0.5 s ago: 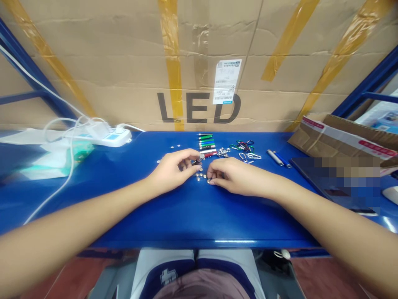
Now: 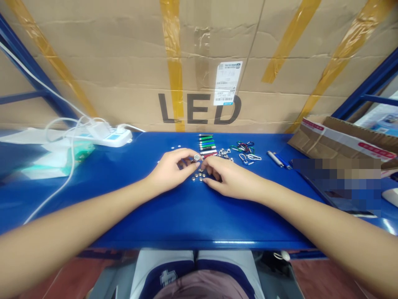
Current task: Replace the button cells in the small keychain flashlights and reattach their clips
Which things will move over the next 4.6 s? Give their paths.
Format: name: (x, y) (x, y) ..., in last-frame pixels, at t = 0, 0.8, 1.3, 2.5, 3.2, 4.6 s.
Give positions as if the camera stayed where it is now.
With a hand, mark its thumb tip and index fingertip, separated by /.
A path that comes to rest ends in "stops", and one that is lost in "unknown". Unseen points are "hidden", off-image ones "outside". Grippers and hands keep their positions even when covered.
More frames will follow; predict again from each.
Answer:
black keychain flashlight: (190, 159) (193, 163) (194, 164) (196, 165) (195, 167) (196, 168)
silver button cell: (204, 174) (208, 175) (208, 174) (206, 162) (202, 165) (203, 168)
left hand: (199, 164)/(201, 161) (202, 167)/(202, 164) (201, 168)/(202, 164) (203, 170)/(204, 165) (206, 174)/(205, 173) (200, 171)/(207, 168)
right hand: (206, 180)/(207, 177) (210, 176)/(208, 177) (211, 177)/(209, 178) (205, 164)/(204, 159) (204, 169)/(201, 164) (209, 172)/(207, 168)

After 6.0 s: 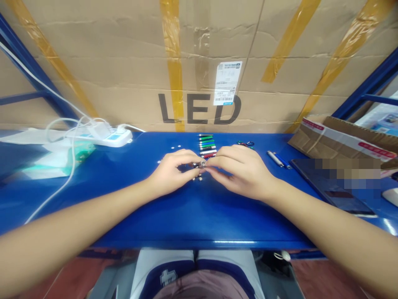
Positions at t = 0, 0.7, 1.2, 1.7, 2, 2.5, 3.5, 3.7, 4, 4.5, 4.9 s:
silver button cell: hidden hidden hidden (205, 170) (208, 156) (203, 164) hidden hidden hidden hidden hidden
silver button cell: hidden hidden hidden hidden hidden hidden (205, 171) (207, 160) (205, 164) (203, 168) hidden
right hand: (210, 169)/(206, 168) (216, 159)/(211, 156) (205, 172)/(203, 171) (205, 172)/(207, 172) (210, 158)/(210, 158) (206, 165)/(206, 165) (207, 170)/(206, 170) (207, 161)/(209, 162) (205, 164)/(208, 163) (202, 170)/(204, 165) (205, 162)/(204, 166)

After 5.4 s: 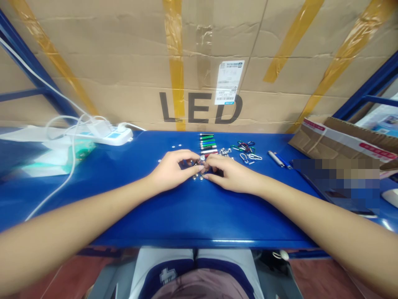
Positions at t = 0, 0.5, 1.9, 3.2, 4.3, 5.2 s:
silver flashlight end cap: hidden hidden (221, 153) (211, 153) (206, 161) (208, 163)
silver button cell: (203, 174) (206, 163) hidden hidden hidden hidden
right hand: (206, 175)/(205, 176) (206, 164)/(208, 163) (226, 153)/(219, 150) (210, 155)/(211, 152) (207, 166)/(206, 159) (209, 168)/(210, 157)

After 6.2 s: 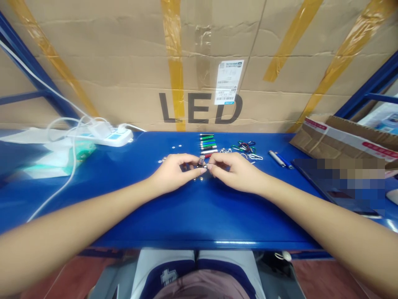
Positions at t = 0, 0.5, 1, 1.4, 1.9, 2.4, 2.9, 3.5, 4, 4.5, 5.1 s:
black keychain flashlight: (197, 164) (197, 169) (195, 170) (196, 170) (200, 172) (192, 170) (193, 175) (195, 172) (195, 176) (203, 173) (194, 174)
silver flashlight end cap: (207, 164) (209, 163) (209, 165) (208, 169) (208, 170) (207, 167) (207, 172) (210, 171) (207, 173) (210, 171) (208, 169)
left hand: (206, 170)/(204, 167) (208, 174)/(209, 171) (207, 173)/(212, 172) (207, 172)/(211, 178) (203, 176)/(205, 171) (206, 171)/(207, 175) (207, 176)/(205, 181) (212, 173)/(212, 181) (207, 177)/(207, 179) (205, 175)/(204, 174) (209, 175)/(210, 179)
right hand: (210, 166)/(214, 173) (215, 163)/(220, 170) (215, 165)/(220, 172) (213, 170)/(216, 179) (204, 164)/(214, 179) (204, 159)/(217, 174) (202, 166)/(214, 180) (209, 165)/(218, 181) (201, 165)/(220, 184) (202, 161)/(224, 178) (206, 163)/(218, 179)

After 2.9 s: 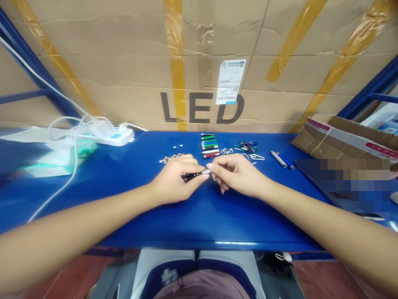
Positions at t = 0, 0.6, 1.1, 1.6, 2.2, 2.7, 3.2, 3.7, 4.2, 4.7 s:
black keychain flashlight: (194, 175) (196, 172) (196, 176) (205, 173) (195, 174) (202, 173) (198, 173) (195, 175) (195, 177) (205, 173)
left hand: (208, 176)/(206, 181) (213, 173)/(214, 181) (209, 177)/(209, 179) (207, 175)/(206, 174) (211, 175)/(212, 179) (205, 175)/(202, 176) (211, 172)/(211, 172) (211, 178)/(211, 185) (209, 178)/(207, 183) (206, 175)/(204, 175)
right hand: (203, 166)/(216, 180) (211, 165)/(220, 181) (203, 165)/(221, 184) (204, 161)/(225, 178) (208, 163)/(220, 179) (201, 163)/(219, 181) (207, 159)/(220, 175) (210, 171)/(221, 184) (203, 171)/(217, 186) (203, 165)/(220, 182)

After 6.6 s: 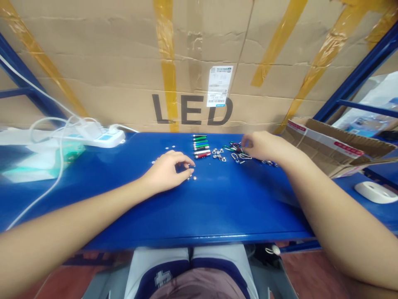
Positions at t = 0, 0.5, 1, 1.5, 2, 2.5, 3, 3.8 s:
black keychain flashlight: (242, 153) (254, 156) stops
red keychain flashlight: (203, 155) (203, 155) (196, 160) (183, 154) (183, 156) (183, 156) (180, 151) (185, 157)
silver button cell: hidden hidden hidden (195, 177) (195, 179) (197, 177) (194, 163) (194, 158)
left hand: (193, 169)/(195, 167) (188, 167)/(191, 169) (195, 163)/(197, 156) (191, 156)/(191, 152) (191, 158)/(193, 155) (192, 158)/(193, 155) (190, 153)/(190, 148) (197, 162)/(192, 158)
right hand: (246, 152)/(243, 151) (211, 159)/(207, 154) (205, 159)/(205, 160) (198, 178)/(199, 171) (197, 181)/(195, 180) (200, 178)/(198, 179) (194, 166)/(195, 165) (194, 159)/(194, 154)

